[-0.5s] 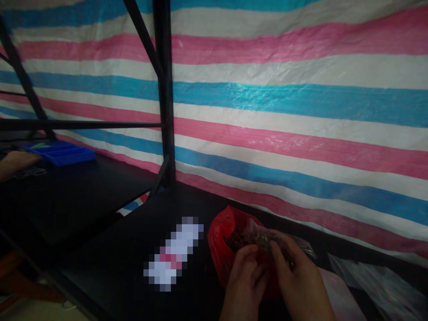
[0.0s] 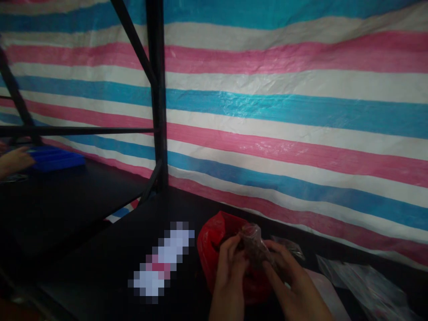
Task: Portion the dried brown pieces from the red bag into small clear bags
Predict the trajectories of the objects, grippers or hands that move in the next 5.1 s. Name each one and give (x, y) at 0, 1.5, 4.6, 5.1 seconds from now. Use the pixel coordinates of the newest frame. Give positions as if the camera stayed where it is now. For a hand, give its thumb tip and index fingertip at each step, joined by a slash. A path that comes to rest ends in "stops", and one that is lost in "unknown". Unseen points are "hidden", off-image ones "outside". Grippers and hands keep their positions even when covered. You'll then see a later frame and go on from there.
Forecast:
small clear zip bag of brown pieces: (255, 247) (327, 309) (258, 257) (319, 302)
left hand: (243, 250)/(239, 238) (250, 279)/(260, 272) (251, 254)/(251, 243) (282, 278)/(282, 245)
right hand: (261, 255)/(256, 241) (342, 267)/(331, 268) (292, 250)/(281, 241) (331, 285)/(322, 294)

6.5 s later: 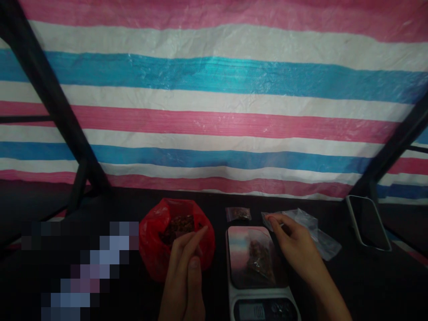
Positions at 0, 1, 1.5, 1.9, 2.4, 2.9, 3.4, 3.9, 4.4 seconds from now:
small clear zip bag of brown pieces: (259, 259) (253, 238) (265, 241) (263, 242) (253, 248) (253, 248) (253, 248) (239, 257) (240, 253)
left hand: (194, 251)/(206, 231) (198, 250)/(210, 233) (202, 249)/(217, 233) (211, 247)/(224, 232) (204, 248)/(219, 234) (194, 252)/(209, 234) (183, 253)/(199, 237) (229, 253)/(230, 239) (234, 237)/(234, 233)
right hand: (267, 215)/(263, 218) (268, 221)/(268, 232) (280, 218)/(276, 225) (276, 218)/(273, 225) (279, 218)/(273, 219) (274, 216)/(268, 220) (260, 223)/(256, 227) (243, 240)/(244, 244) (245, 228)/(247, 219)

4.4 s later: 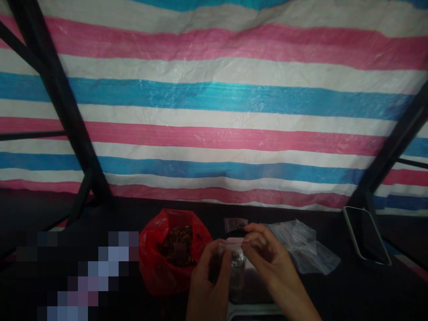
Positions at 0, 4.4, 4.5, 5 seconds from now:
small clear zip bag of brown pieces: (235, 266) (229, 226) stops
small clear zip bag: hidden (239, 246) (227, 267) (199, 271)
right hand: (241, 240)/(243, 231) (244, 246)/(245, 237) (221, 269)/(220, 256) (212, 237)/(210, 247)

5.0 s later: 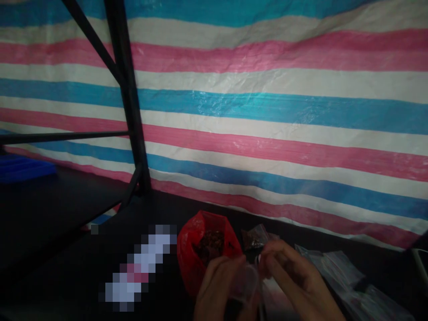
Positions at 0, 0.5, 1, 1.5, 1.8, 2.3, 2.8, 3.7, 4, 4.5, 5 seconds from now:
small clear zip bag: (243, 285) (146, 267) (132, 253) (156, 257) (173, 268) (178, 278) (188, 273) (188, 259) (193, 252) (185, 248) (187, 248)
left hand: (248, 286)/(244, 259) (121, 251)/(136, 246) (141, 254)/(137, 235) (157, 261)/(160, 238) (172, 269)/(182, 244) (176, 273)/(188, 241) (194, 284)/(198, 250) (194, 254)/(194, 244) (196, 247)/(200, 239) (197, 235)/(201, 244) (198, 241)/(202, 245)
right hand: (260, 254)/(256, 263) (203, 260)/(188, 254) (183, 273)/(176, 270) (181, 259)/(177, 261) (185, 258)/(176, 257) (191, 265)/(171, 261) (209, 263)/(190, 277) (236, 262)/(228, 253) (234, 249)/(226, 240) (221, 248)/(212, 245) (213, 253)/(205, 246)

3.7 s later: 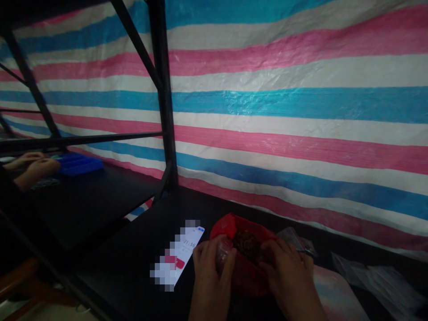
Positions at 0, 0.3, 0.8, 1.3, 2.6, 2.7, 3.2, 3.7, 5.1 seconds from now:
small clear zip bag: (223, 251) (227, 246) (221, 240) (222, 242) (236, 250) (236, 249) (230, 242) (240, 254) (230, 250)
small clear plastic scoop: hidden hidden hidden hidden (244, 244) (245, 241) (248, 229) hidden (246, 236)
left hand: (230, 247)/(226, 238) (230, 241)/(232, 234) (232, 230)/(234, 239) (232, 235)/(235, 240) (239, 258)/(235, 228) (242, 259)/(236, 227) (241, 247)/(226, 221) (250, 259)/(241, 233) (238, 252)/(224, 231)
right hand: (268, 261)/(259, 251) (265, 248)/(255, 237) (251, 246)/(241, 241) (244, 249)/(235, 241) (253, 252)/(231, 233) (256, 251)/(236, 230) (256, 231)/(241, 226) (270, 263)/(250, 256) (254, 246)/(245, 230)

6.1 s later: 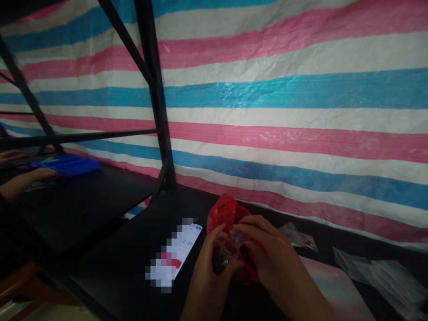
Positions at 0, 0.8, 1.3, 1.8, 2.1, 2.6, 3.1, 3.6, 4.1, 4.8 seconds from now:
small clear zip bag: (225, 250) (218, 245) (215, 243) (227, 247) (226, 248) (219, 248) (220, 250) (219, 246) (222, 246) (215, 249)
small clear plastic scoop: (239, 236) (241, 233) (239, 234) (236, 235) (234, 237) (246, 222) (249, 240) (251, 255) (256, 252) (247, 252)
left hand: (234, 258)/(222, 228) (226, 236)/(214, 223) (224, 235)/(208, 216) (233, 253)/(223, 224) (232, 252)/(223, 223) (226, 247)/(211, 224) (228, 234)/(214, 220) (224, 233)/(209, 219) (230, 240)/(225, 223) (220, 232)/(213, 226)
right hand: (251, 240)/(225, 233) (249, 238)/(235, 228) (241, 239)/(230, 232) (248, 237)/(237, 227) (247, 235)/(226, 228) (253, 227)/(239, 217) (228, 261)/(206, 253) (266, 262)/(245, 250) (273, 261)/(252, 248) (252, 258)/(233, 246)

